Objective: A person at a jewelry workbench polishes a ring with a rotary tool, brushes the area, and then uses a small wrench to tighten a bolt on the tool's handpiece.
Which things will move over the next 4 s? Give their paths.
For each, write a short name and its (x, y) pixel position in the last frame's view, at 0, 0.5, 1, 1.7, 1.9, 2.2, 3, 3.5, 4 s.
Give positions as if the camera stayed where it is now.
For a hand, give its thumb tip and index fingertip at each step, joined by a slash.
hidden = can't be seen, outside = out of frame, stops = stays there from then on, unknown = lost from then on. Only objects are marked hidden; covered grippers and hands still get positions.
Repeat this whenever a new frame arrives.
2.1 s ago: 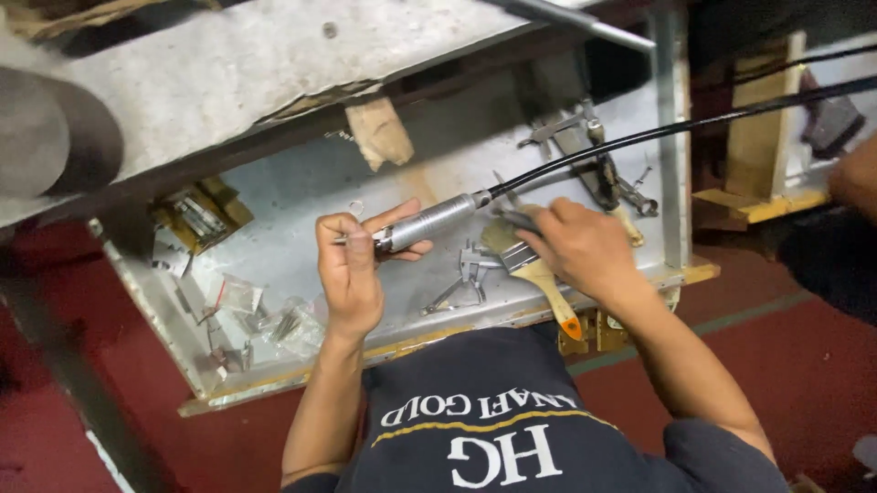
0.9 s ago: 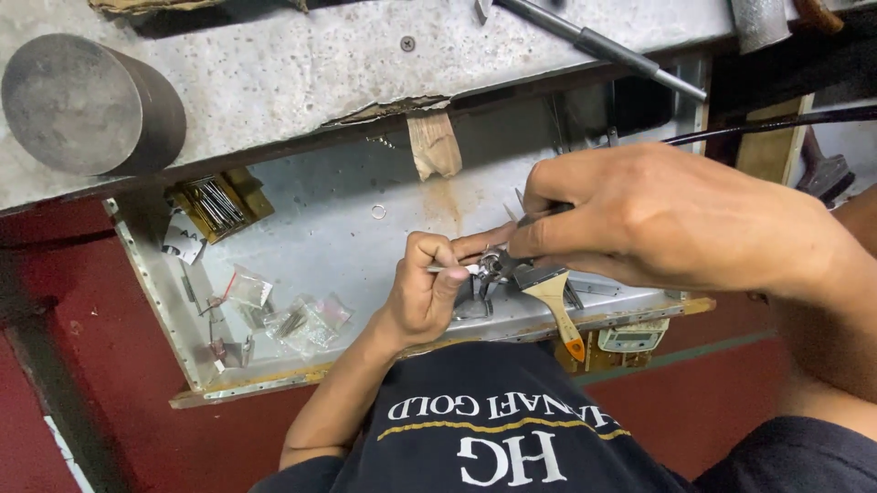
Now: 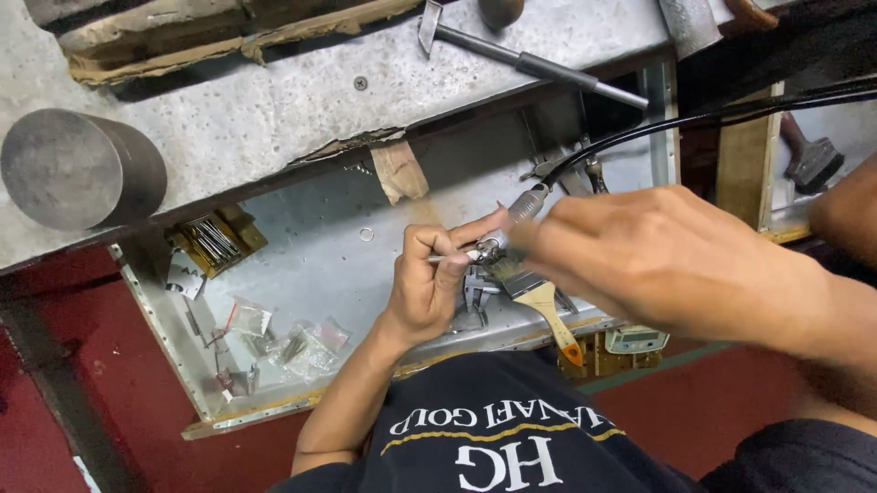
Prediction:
silver rotary tool handpiece: (513, 222) (510, 225) (511, 234) (516, 223) (517, 228) (500, 246) (521, 296) (533, 272) (516, 251)
chuck key wrench with dark handle: (540, 253) (542, 237) (554, 218) (555, 217) (556, 217) (556, 217) (570, 278) (578, 245) (560, 246)
small white-tipped polishing bit: (454, 257) (446, 261) (445, 270) (455, 269) (451, 268) (445, 268) (476, 266) (497, 263) (474, 279)
left hand: (459, 256)/(449, 257) (450, 259)/(443, 260) (450, 268)/(444, 264) (460, 268)/(450, 266) (459, 269)/(450, 266) (454, 269)/(445, 262) (485, 255)/(479, 267) (487, 270)/(492, 265) (463, 287)/(466, 276)
right hand: (539, 283)/(502, 216) (555, 257)/(545, 216) (577, 243)/(538, 220) (552, 299)/(500, 208) (545, 298)/(515, 232) (553, 246)/(547, 203) (488, 277)/(512, 265) (496, 271)/(520, 246) (500, 245)/(515, 230)

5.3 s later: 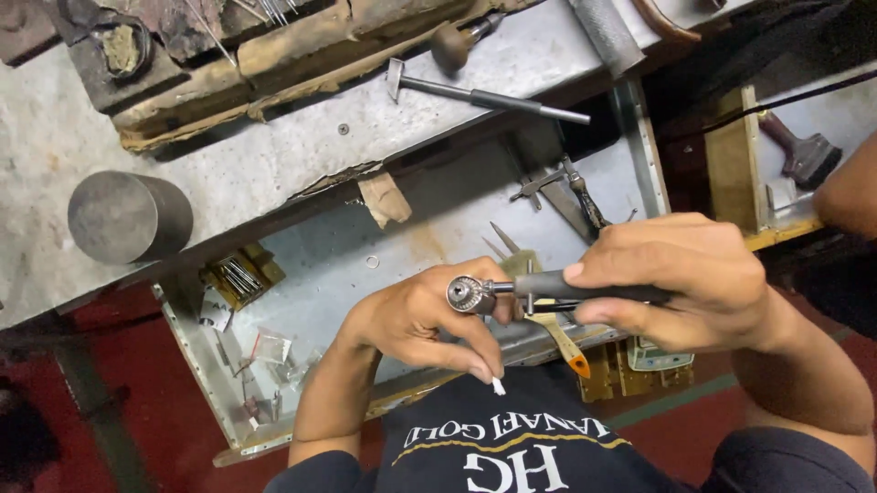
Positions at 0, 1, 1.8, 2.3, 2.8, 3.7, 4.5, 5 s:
silver rotary tool handpiece: (469, 294) (463, 301) (472, 291) (478, 282) (488, 274) (500, 275) (494, 275) (487, 275)
chuck key wrench with dark handle: (575, 286) (533, 304) (535, 287) (545, 276) (527, 247) (549, 263) (542, 268) (535, 270)
small white-tipped polishing bit: (496, 382) (497, 381) (507, 361) (512, 345) (520, 329) (443, 278) (438, 287) (434, 288)
left hand: (485, 375)/(503, 370) (487, 377)/(499, 370) (497, 359)/(510, 351) (503, 343)/(515, 335) (511, 330)/(521, 322) (439, 281)/(438, 279) (436, 298)/(429, 262) (440, 302)/(430, 266)
right hand: (577, 316)/(573, 271) (553, 341)/(531, 264) (555, 319)/(534, 238) (551, 309)/(528, 253) (540, 271)/(527, 233) (510, 283)/(543, 271) (502, 280)/(538, 273) (495, 283)/(529, 275)

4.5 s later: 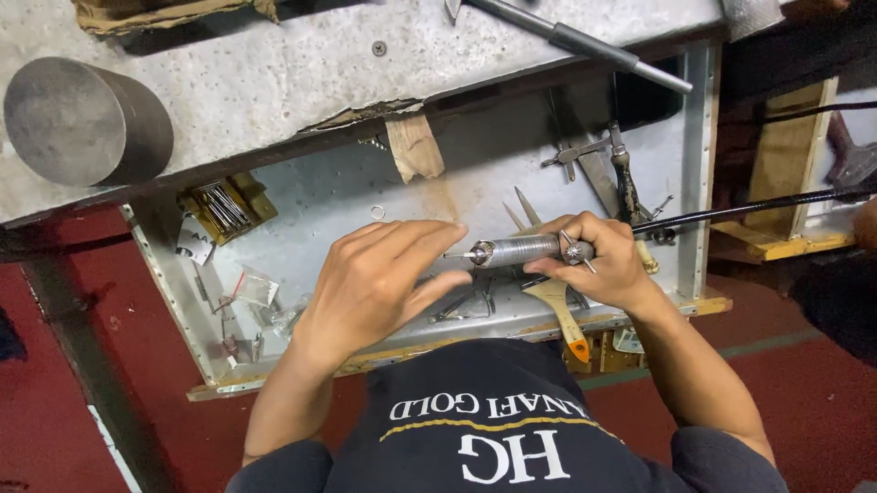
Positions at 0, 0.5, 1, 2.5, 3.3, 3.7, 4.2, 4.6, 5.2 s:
silver rotary tool handpiece: (521, 251) (514, 250) (412, 275) (424, 346) (429, 319) (428, 327) (427, 338) (440, 316) (491, 346)
chuck key wrench with dark handle: (577, 252) (569, 253) (528, 267) (530, 367) (517, 347) (521, 373) (508, 380) (523, 348) (574, 384)
small white-tipped polishing bit: (456, 255) (452, 256) (378, 259) (396, 327) (407, 312) (411, 314) hidden hidden hidden
left hand: (466, 276)/(465, 234) (469, 280)/(464, 238) (376, 271)/(429, 270) (406, 347)/(414, 317) (407, 318)/(418, 303) (415, 336)/(424, 309) (426, 356)/(443, 320) (454, 333)/(457, 307) (503, 357)/(502, 333)
right hand: (530, 258)/(571, 257) (522, 260)/(561, 258) (532, 283)/(526, 249) (524, 407)/(536, 359) (526, 394)/(534, 347) (527, 414)/(528, 358) (529, 420)/(525, 372) (550, 395)/(546, 354) (601, 433)/(599, 368)

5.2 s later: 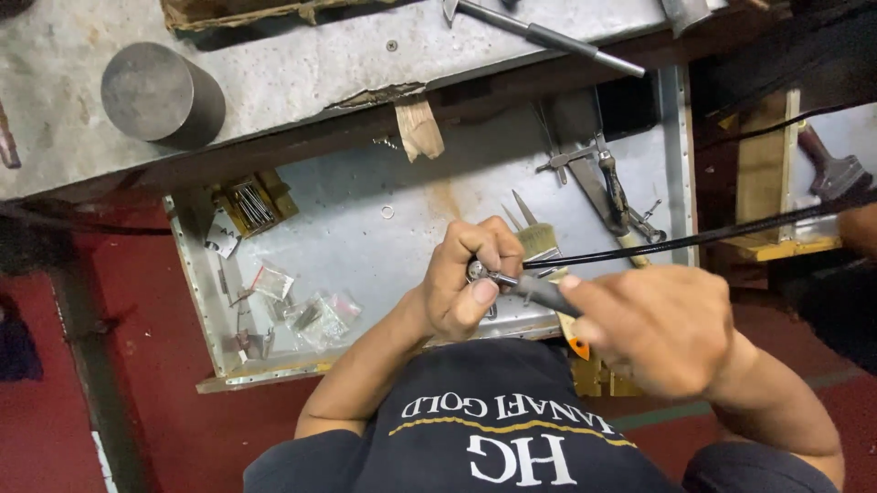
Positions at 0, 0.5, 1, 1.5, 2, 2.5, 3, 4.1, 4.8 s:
silver rotary tool handpiece: (480, 271) (456, 223) (465, 220) (457, 224) (470, 245) (479, 251) (433, 227) (560, 225) (537, 212)
chuck key wrench with dark handle: (551, 294) (522, 230) (547, 235) (523, 239) (551, 248) (553, 268) (579, 235) hidden hidden
small white-tipped polishing bit: hidden hidden hidden hidden hidden hidden (383, 208) (506, 181) (485, 210)
left hand: (490, 277)/(489, 262) (470, 230)/(470, 220) (476, 228)/(475, 220) (469, 228)/(468, 229) (481, 248)/(477, 249) (480, 255)/(474, 247) (409, 218)/(403, 207) (387, 216)/(382, 211) (416, 207)/(398, 207)
right hand: (575, 336)/(572, 279) (553, 257)/(539, 232) (559, 259)/(537, 215) (547, 256)/(526, 230) (556, 268)/(535, 240) (557, 290)/(539, 269) (558, 250)/(573, 217) (549, 226)/(538, 207) (553, 207)/(511, 188)

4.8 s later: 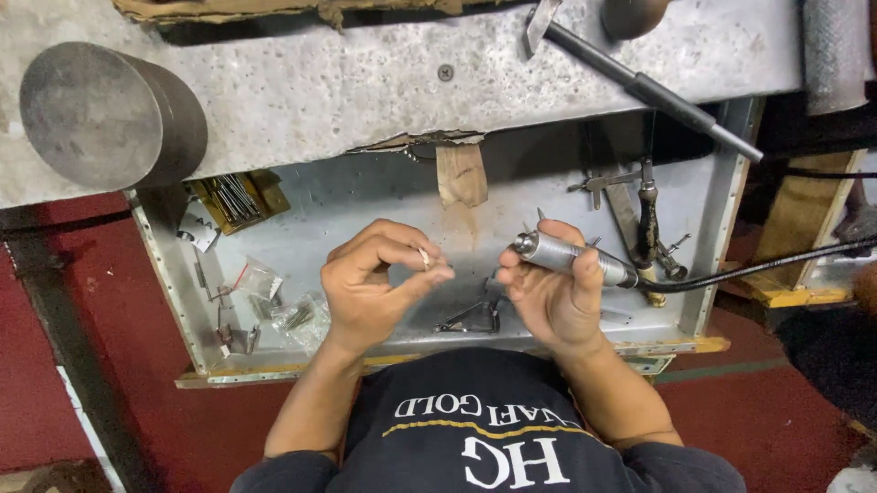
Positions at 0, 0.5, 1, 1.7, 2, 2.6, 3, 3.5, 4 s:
silver rotary tool handpiece: (573, 259) (565, 287) (561, 290) (558, 296) (560, 297) (575, 287) (579, 283) (582, 282) (458, 320)
small white-tipped polishing bit: (513, 245) (490, 277) (483, 285) (472, 289) (480, 293) (492, 276) (495, 272) (496, 266) (400, 277)
small shiny ring: (423, 256) (434, 259) (444, 267) (436, 288) (438, 292) (405, 255) (423, 255) (418, 252) (427, 259)
left hand: (446, 269)/(424, 264) (483, 296)/(440, 266) (486, 294)/(449, 276) (478, 289)/(443, 293) (483, 293)/(448, 297) (441, 288)/(407, 262) (435, 265)/(424, 260) (440, 266)/(428, 252) (417, 309)/(432, 260)
right hand: (592, 257)/(546, 224) (548, 295)/(535, 261) (537, 299)/(527, 266) (532, 305)/(520, 273) (534, 306)/(516, 275) (547, 297)/(536, 264) (552, 293)/(544, 259) (555, 293)/(544, 256) (514, 286)/(523, 257)

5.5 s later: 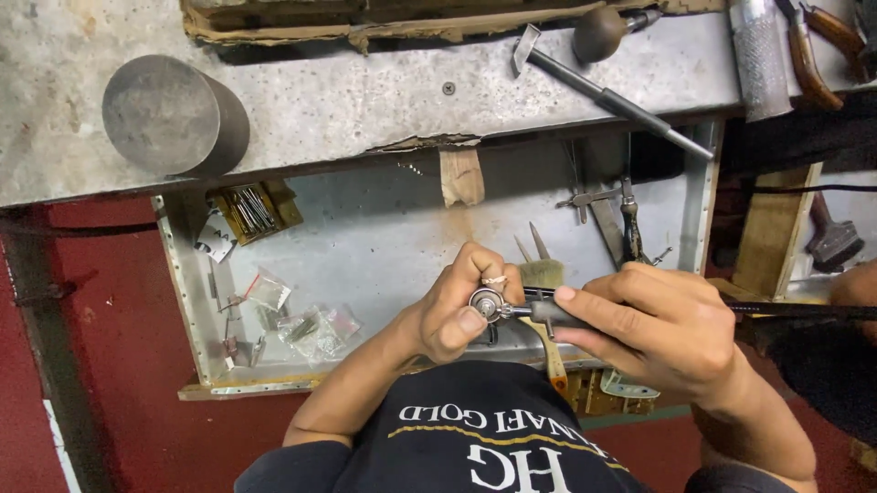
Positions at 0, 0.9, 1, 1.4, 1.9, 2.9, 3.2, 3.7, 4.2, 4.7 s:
silver rotary tool handpiece: (488, 303) (486, 311) (481, 307) (480, 304) (491, 274) (500, 300) (502, 301) (477, 302) (486, 306) (489, 308)
chuck key wrench with dark handle: (559, 314) (548, 321) (538, 319) (545, 306) (566, 302) (577, 322) (578, 322) (563, 331) (573, 330) (575, 333)
small white-tipped polishing bit: (485, 304) (482, 313) (477, 307) (476, 303) (452, 241) (438, 284) (438, 293) (465, 299) (481, 306) (485, 307)
small shiny ring: (493, 281) (500, 294) (495, 288) (496, 284) (451, 225) (385, 262) (393, 245) (486, 272) (498, 282) (502, 284)
left hand: (484, 313)/(494, 290) (476, 308)/(495, 302) (470, 302)/(491, 295) (469, 298)/(493, 292) (458, 264)/(464, 239) (439, 284)/(395, 267) (455, 300)/(416, 246) (471, 303)/(486, 287) (491, 315)/(495, 294) (492, 315)/(499, 294)
right hand: (559, 330)/(562, 292) (562, 347)/(551, 313) (569, 364)/(557, 310) (553, 332)/(559, 286) (513, 319)/(545, 314) (530, 314)/(566, 325) (526, 311)/(562, 321) (572, 355)/(591, 308) (583, 358)/(589, 319) (577, 361)/(586, 331)

